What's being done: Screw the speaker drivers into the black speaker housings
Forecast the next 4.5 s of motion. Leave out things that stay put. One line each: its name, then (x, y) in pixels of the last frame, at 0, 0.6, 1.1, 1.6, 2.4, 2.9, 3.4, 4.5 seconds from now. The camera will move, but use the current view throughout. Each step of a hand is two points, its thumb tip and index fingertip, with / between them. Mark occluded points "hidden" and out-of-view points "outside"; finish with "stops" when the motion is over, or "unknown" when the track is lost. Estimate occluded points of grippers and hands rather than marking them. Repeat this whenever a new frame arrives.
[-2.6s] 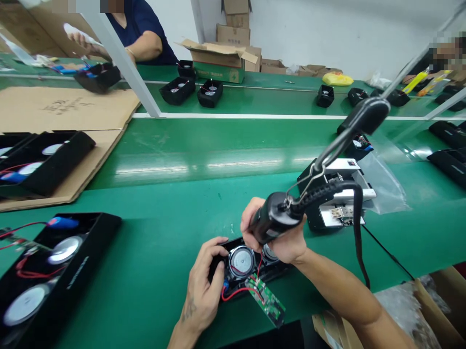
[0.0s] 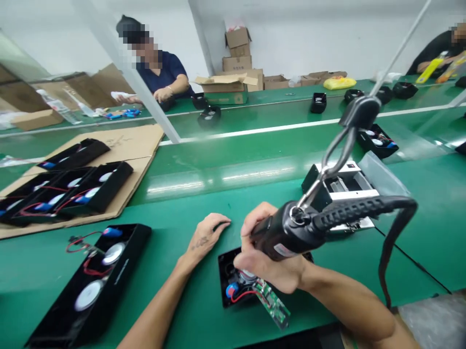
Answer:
black electric screwdriver: (282, 235) (253, 226) (249, 228) (250, 229) (250, 230) (245, 233) (220, 235) (271, 221)
left hand: (229, 220)/(229, 223) (234, 228)/(237, 230) (235, 230)/(239, 232) (237, 231)/(239, 233) (238, 231)/(239, 233) (236, 233)/(239, 235) (235, 231)/(239, 232) (230, 250)/(238, 250)
right hand: (235, 267)/(244, 233) (221, 231)/(236, 226) (219, 233)/(231, 227) (223, 235)/(233, 228) (223, 236)/(232, 230) (215, 243)/(224, 235) (189, 248)/(203, 255) (244, 217)/(253, 218)

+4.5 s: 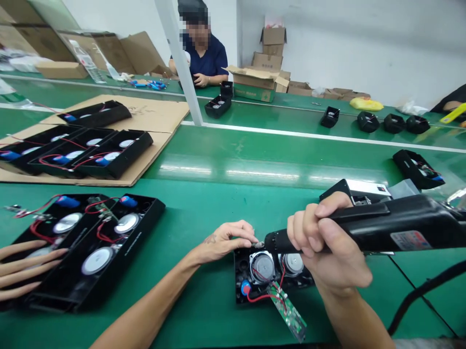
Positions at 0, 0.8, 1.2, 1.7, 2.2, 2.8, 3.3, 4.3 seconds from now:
black electric screwdriver: (360, 230) (406, 214) (426, 215) (413, 220) (432, 270) (454, 326) (384, 300) (364, 317)
black speaker housing: (278, 272) (286, 266) (296, 268) (296, 268) (278, 267) stops
green circuit board with wires: (287, 310) (287, 310) (287, 310) (287, 310) (287, 310) (291, 307) (255, 238) (257, 241)
left hand: (253, 247)/(256, 247) (255, 253)/(257, 253) (250, 242)/(253, 245) (236, 213)/(238, 212) (257, 246)/(265, 245) (281, 294)/(288, 297) (261, 237)/(257, 242) (260, 238)/(256, 245)
right hand: (322, 219)/(325, 222) (343, 207)/(346, 208) (355, 207)/(352, 205) (347, 215)/(344, 211) unknown

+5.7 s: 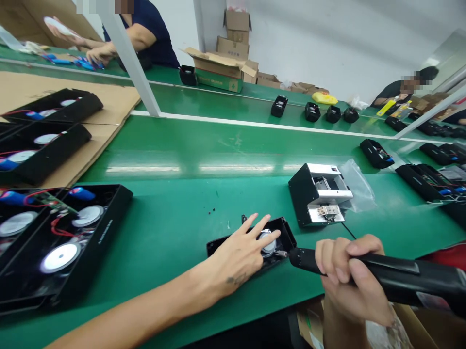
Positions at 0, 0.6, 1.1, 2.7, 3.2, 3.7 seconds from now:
black electric screwdriver: (382, 275) (417, 288) (391, 286) (274, 272) (243, 318) (250, 308)
green circuit board with wires: (245, 224) (246, 223) (251, 237) stops
left hand: (250, 269)/(250, 266) (251, 268)/(254, 266) (215, 210)/(213, 213) (231, 239)/(245, 244) (235, 241)/(245, 247) (235, 241)/(245, 247)
right hand: (354, 263)/(353, 260) (398, 274)/(392, 269) (393, 277)/(384, 270) (244, 271)/(248, 263) (212, 329)/(228, 315) (222, 303)/(234, 301)

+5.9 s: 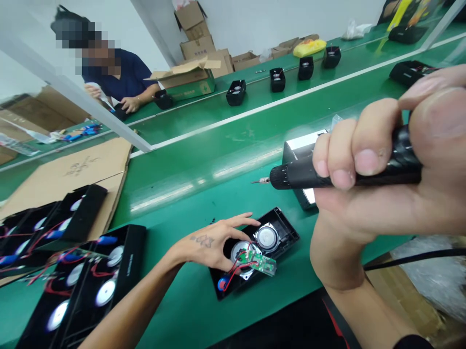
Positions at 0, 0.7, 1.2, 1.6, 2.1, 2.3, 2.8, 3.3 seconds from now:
black electric screwdriver: hidden (376, 199) (347, 183) stops
green circuit board with wires: (256, 262) (256, 262) (246, 248) (245, 240) (247, 245) (239, 240) (264, 244) (265, 246)
round silver speaker driver: (240, 254) (234, 248) (231, 247) (230, 246) (210, 246) (207, 248) (230, 260) (240, 260)
left hand: (239, 274)/(254, 248) (241, 254)/(234, 249) (237, 247)/(226, 250) (227, 247)/(233, 240) (213, 249)/(213, 232) (208, 251)/(207, 237) (231, 266)/(232, 247) (242, 265)/(243, 249)

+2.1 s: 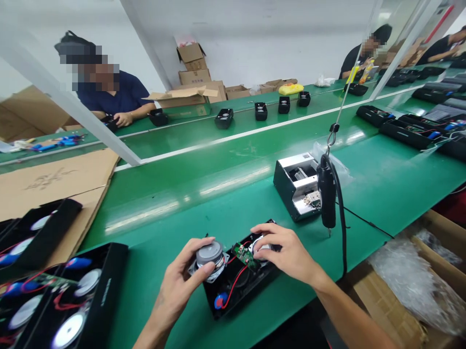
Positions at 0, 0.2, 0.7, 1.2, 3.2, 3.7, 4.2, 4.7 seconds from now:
green circuit board with wires: (246, 256) (237, 253) (262, 255) (263, 257) (254, 252) (251, 258) (260, 262) (257, 262)
round silver speaker driver: (210, 258) (208, 258) (230, 271) (239, 273) (239, 269) (236, 275) (241, 271) (242, 273)
left hand: (213, 260)/(212, 245) (209, 262)/(208, 248) (231, 279)/(232, 258) (241, 278)/(242, 261) (236, 275)/(240, 267) (234, 282)/(237, 270) (246, 277)/(247, 268) (240, 255)/(245, 257)
right hand: (253, 254)/(253, 257) (242, 269)/(240, 272) (263, 269)/(264, 268) (265, 268)/(267, 270) (337, 292)/(325, 293) (255, 266)/(256, 271) (265, 265)/(260, 268) (266, 265)/(263, 271)

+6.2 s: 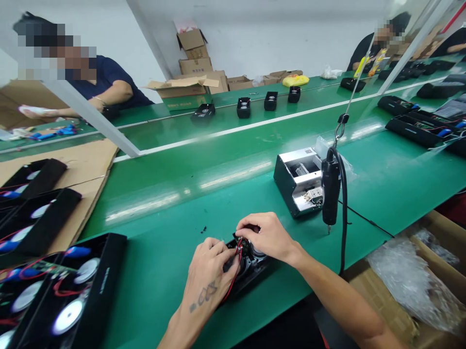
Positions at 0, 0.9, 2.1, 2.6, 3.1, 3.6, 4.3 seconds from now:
green circuit board with wires: (239, 242) (240, 247) (269, 290) (264, 282) stops
left hand: (235, 253)/(236, 258) (231, 251)/(228, 233) (234, 278)/(232, 259) (228, 275)/(235, 261) (231, 275)/(232, 260) (232, 274)/(234, 260) (234, 279)/(236, 267)
right hand: (234, 233)/(234, 239) (251, 244)/(247, 248) (278, 310)/(278, 308) (254, 240)/(256, 240) (245, 219)/(246, 219) stops

